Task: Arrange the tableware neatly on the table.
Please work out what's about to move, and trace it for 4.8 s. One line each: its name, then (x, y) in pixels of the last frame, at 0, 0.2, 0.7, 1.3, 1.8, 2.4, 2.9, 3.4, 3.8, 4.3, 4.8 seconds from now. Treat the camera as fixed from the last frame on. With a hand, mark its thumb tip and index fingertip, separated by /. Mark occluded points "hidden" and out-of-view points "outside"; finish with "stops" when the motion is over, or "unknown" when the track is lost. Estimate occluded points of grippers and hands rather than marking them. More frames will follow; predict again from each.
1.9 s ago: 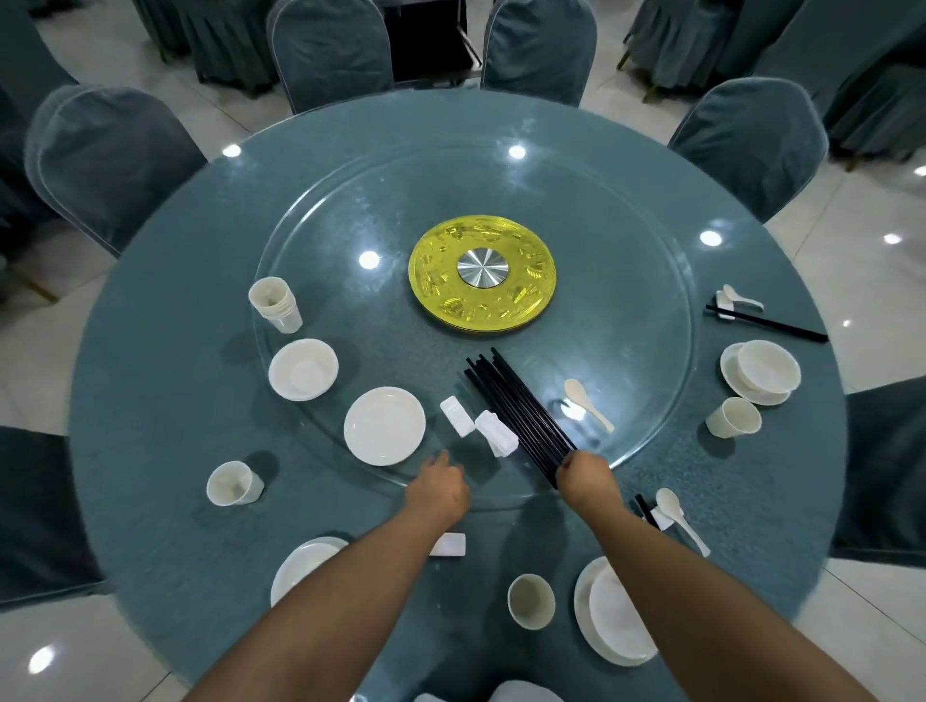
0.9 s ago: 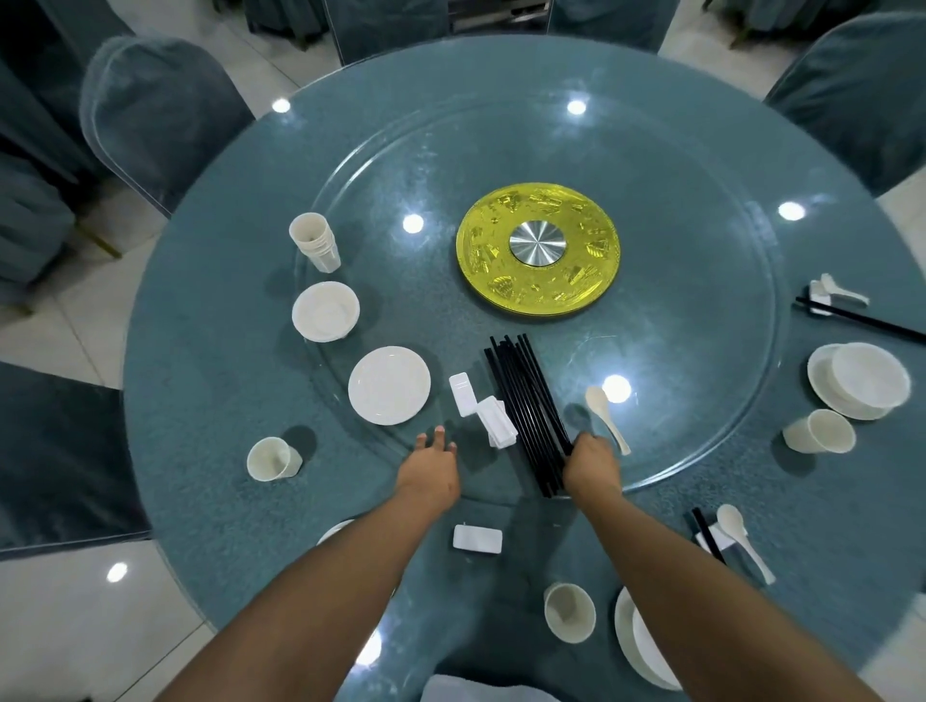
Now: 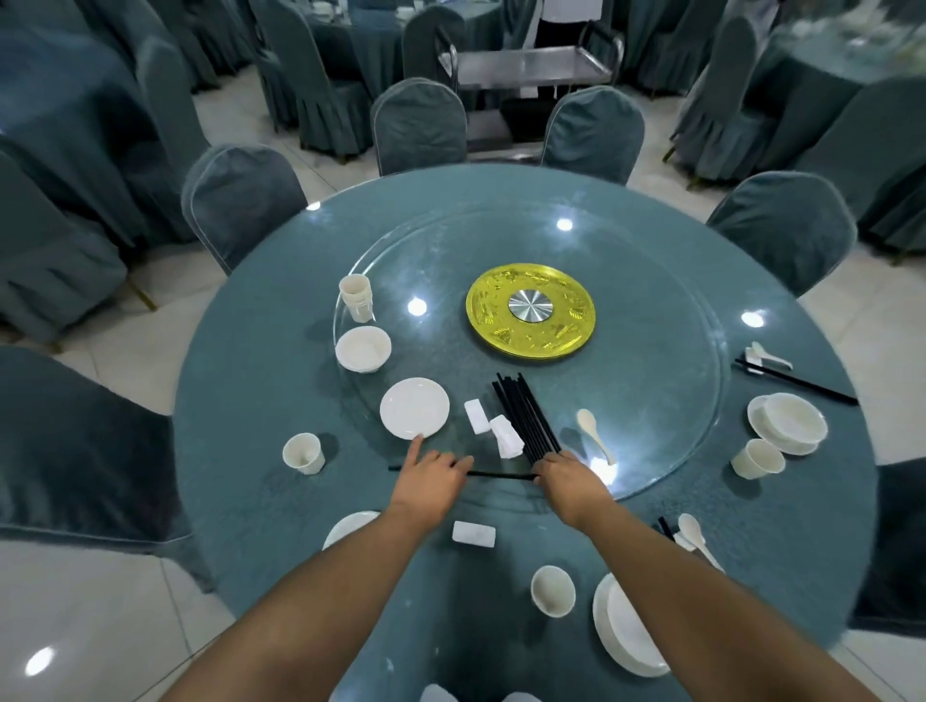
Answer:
pair of black chopsticks: (470, 473) (469, 509) (414, 565) (431, 587) (441, 599) (445, 597) (443, 606) stops
left hand: (456, 476)/(466, 455) (456, 516)/(455, 508) (400, 578)/(400, 574) (407, 613)/(411, 605) (441, 604)/(424, 589) (447, 602)/(434, 595) (455, 534)/(455, 534) (466, 479)/(465, 462) (456, 485)/(465, 452) (456, 484)/(461, 456) (462, 475)/(469, 463)
right hand: (542, 476)/(535, 472) (540, 493)/(531, 490) (511, 517)/(505, 516) (514, 531)/(517, 539) (525, 532)/(528, 542) (536, 528)/(538, 538) (556, 497)/(558, 509) (609, 461)/(611, 474) (615, 448)/(620, 458) (610, 454)/(611, 464) (598, 448)/(600, 458)

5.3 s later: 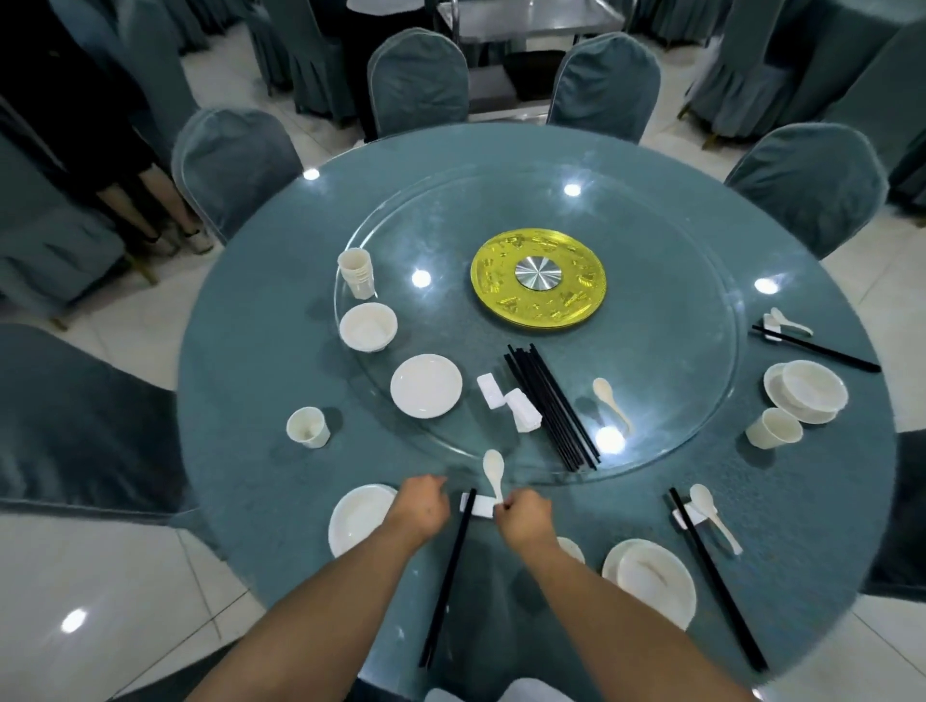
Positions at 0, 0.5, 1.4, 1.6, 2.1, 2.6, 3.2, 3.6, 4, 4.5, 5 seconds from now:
white soup spoon: (496, 479) (488, 517) stops
left hand: (437, 491)/(444, 486) (425, 542)/(433, 534) (411, 546)/(421, 536) (411, 552)/(420, 557) (397, 633)/(405, 626) outside outside outside outside outside (52, 319)/(74, 325)
right hand: (502, 506)/(504, 517) (486, 546)/(495, 553) (489, 542)/(497, 552) (489, 555)/(493, 566) (512, 623)/(516, 645) (371, 697)/(380, 689) outside (20, 651)/(3, 683) outside (7, 392)/(10, 407) (139, 376)/(128, 386)

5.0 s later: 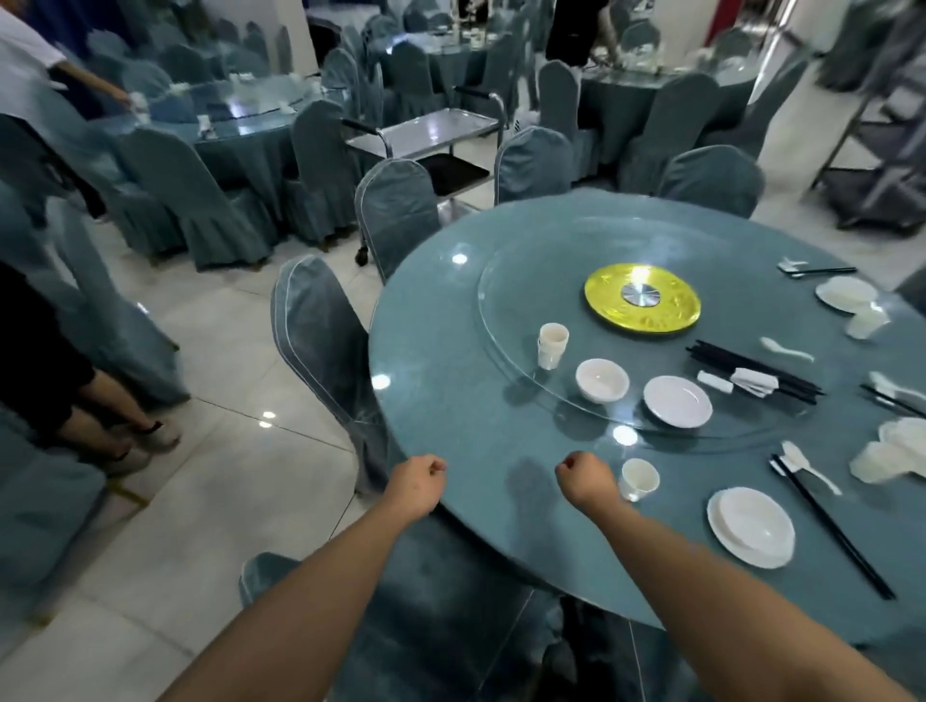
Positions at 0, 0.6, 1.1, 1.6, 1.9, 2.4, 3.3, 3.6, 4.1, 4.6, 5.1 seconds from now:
small white cup: (553, 339) (553, 339) (552, 332) (552, 337) (557, 319) (474, 338) (456, 371) stops
small white plate: (677, 401) (677, 401) (677, 401) (677, 401) (677, 401) (677, 401) (677, 401) (677, 401) (677, 401) (677, 393) (689, 380)
left hand: (436, 472)/(446, 471) (517, 355)/(511, 356) (568, 334)/(552, 315) (563, 334)/(555, 321) (569, 314)/(558, 301) (490, 339)/(475, 323) (500, 360)/(490, 341) (555, 365)/(546, 347) (652, 374)/(644, 351) (676, 423)/(694, 375) (688, 414)/(701, 360)
right hand: (567, 471)/(567, 484) (605, 363)/(602, 371) (617, 352)/(610, 361) (620, 350)/(615, 359) (622, 348)/(617, 357) (575, 355)/(575, 366) (591, 370)/(586, 378) (614, 367)/(606, 375) (694, 382)/(684, 385) (714, 404)/(708, 406) (723, 402)/(711, 407)

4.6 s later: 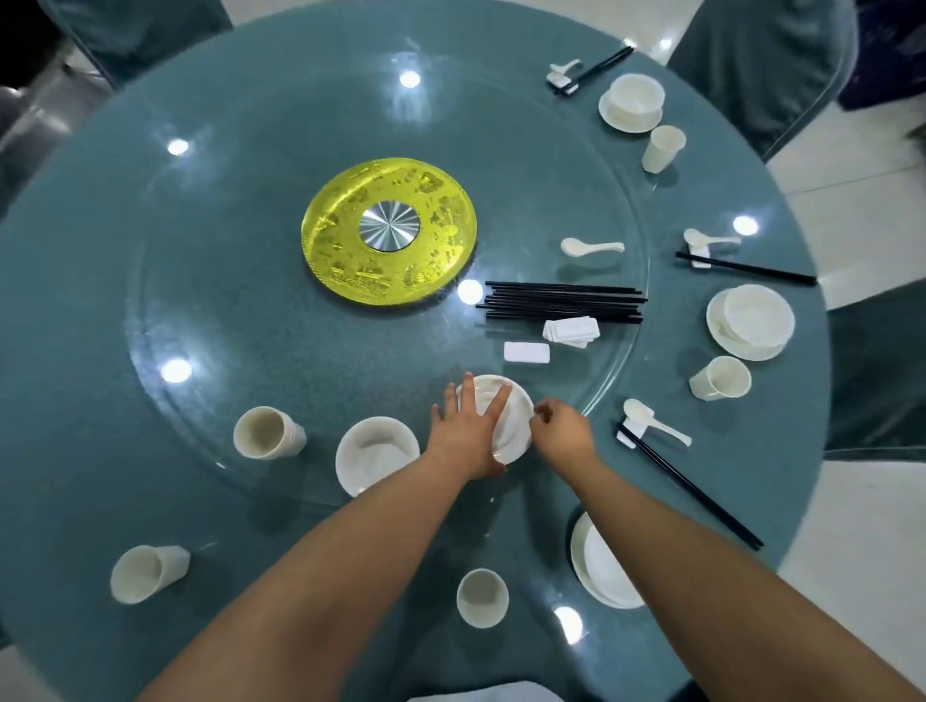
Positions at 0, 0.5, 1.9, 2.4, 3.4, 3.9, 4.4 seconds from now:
small white plate: (492, 418) (498, 415) (280, 642) (270, 647) stops
small white bowl: (378, 457) (378, 457) (378, 457) (378, 457) (379, 454) (374, 465) (243, 603)
left hand: (504, 470)/(504, 383) (514, 467)/(503, 368) (219, 697)/(225, 682) (272, 569)/(254, 549) (411, 483)/(376, 403) (407, 494)/(366, 406) (304, 608)/(236, 532)
right hand: (541, 420)/(534, 414) (551, 418)/(538, 425) (358, 590)/(358, 614) (402, 530)/(405, 547) (480, 459)/(475, 473) (479, 465)/(476, 486) (373, 541)/(372, 569)

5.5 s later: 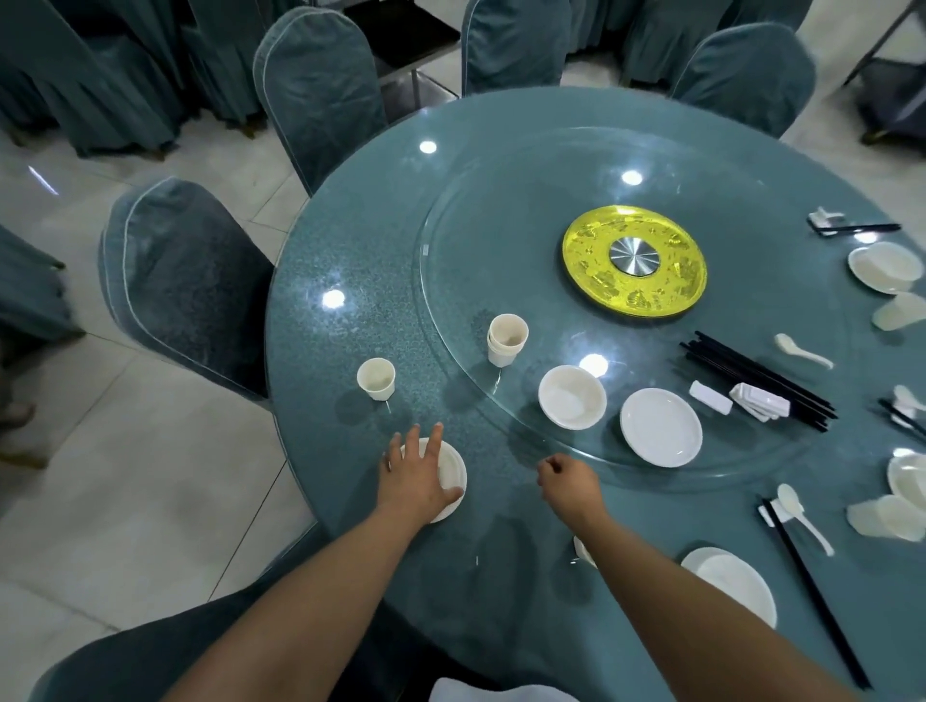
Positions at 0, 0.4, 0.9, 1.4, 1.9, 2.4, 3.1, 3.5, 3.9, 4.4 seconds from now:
white chopstick rest: (761, 401) (761, 401) (761, 401) (761, 401) (761, 401) (761, 401) (761, 401) (627, 382) (618, 375) (611, 395)
left hand: (462, 486)/(435, 423) (500, 447)/(505, 409) (505, 437)/(522, 406) (486, 420)/(495, 385) (495, 424)/(493, 387) (524, 417)/(528, 412) (575, 391)/(582, 391) (629, 419)/(596, 374) (613, 403)/(585, 368) (614, 404)/(609, 410)
right hand: (546, 468)/(538, 479) (597, 449)/(592, 464) (649, 450)/(641, 465) (644, 433)/(631, 444) (643, 437)/(634, 451) (652, 437)/(645, 449) (657, 420)/(646, 431) (658, 415)/(649, 425) (669, 428)/(666, 440) (595, 419)/(603, 389)

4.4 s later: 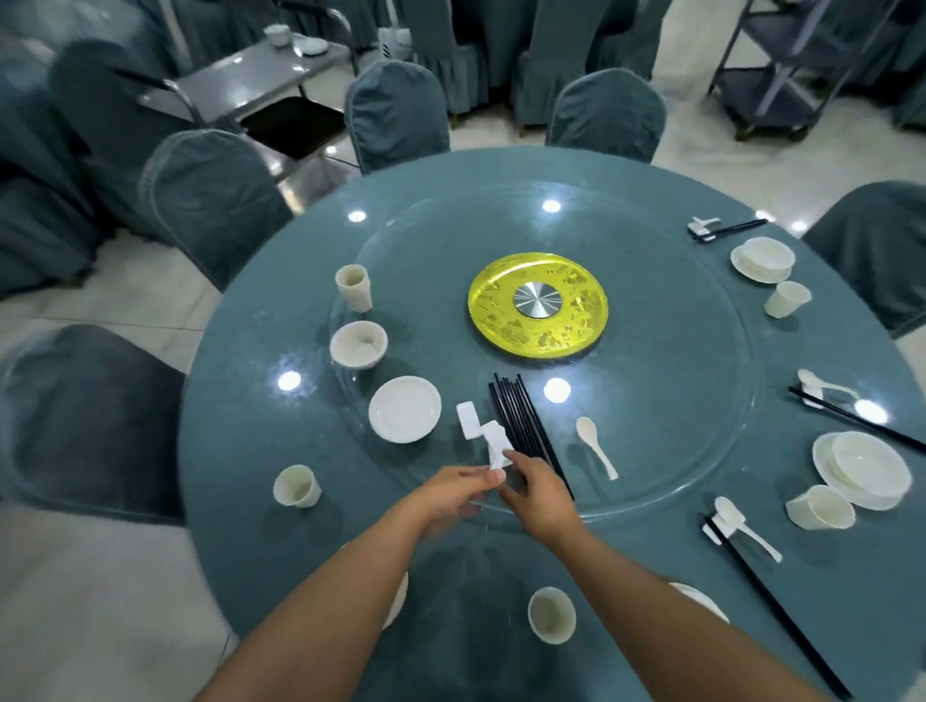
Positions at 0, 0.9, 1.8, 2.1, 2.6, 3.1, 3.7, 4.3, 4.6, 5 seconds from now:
small white cup: (551, 615) (551, 615) (551, 615) (539, 617) (563, 602) (565, 587) (568, 595) stops
white chopstick rest: (496, 470) (398, 590) (448, 570) (456, 584) (473, 574) (460, 589) stops
left hand: (506, 475)/(509, 478) (409, 568)/(417, 561) (432, 594)/(464, 553) (451, 601)/(453, 556) (468, 585)/(462, 547) (434, 591)/(455, 567) (431, 529)/(428, 524) (425, 510)/(441, 467) stops
right hand: (500, 489)/(505, 453) (451, 553)/(453, 535) (521, 553)/(518, 557) (521, 629)/(535, 576) (552, 620)/(557, 572) (548, 605)/(556, 553) (527, 527)/(533, 517) (530, 485)/(538, 492) (525, 474)/(532, 475) (530, 477)/(531, 474)

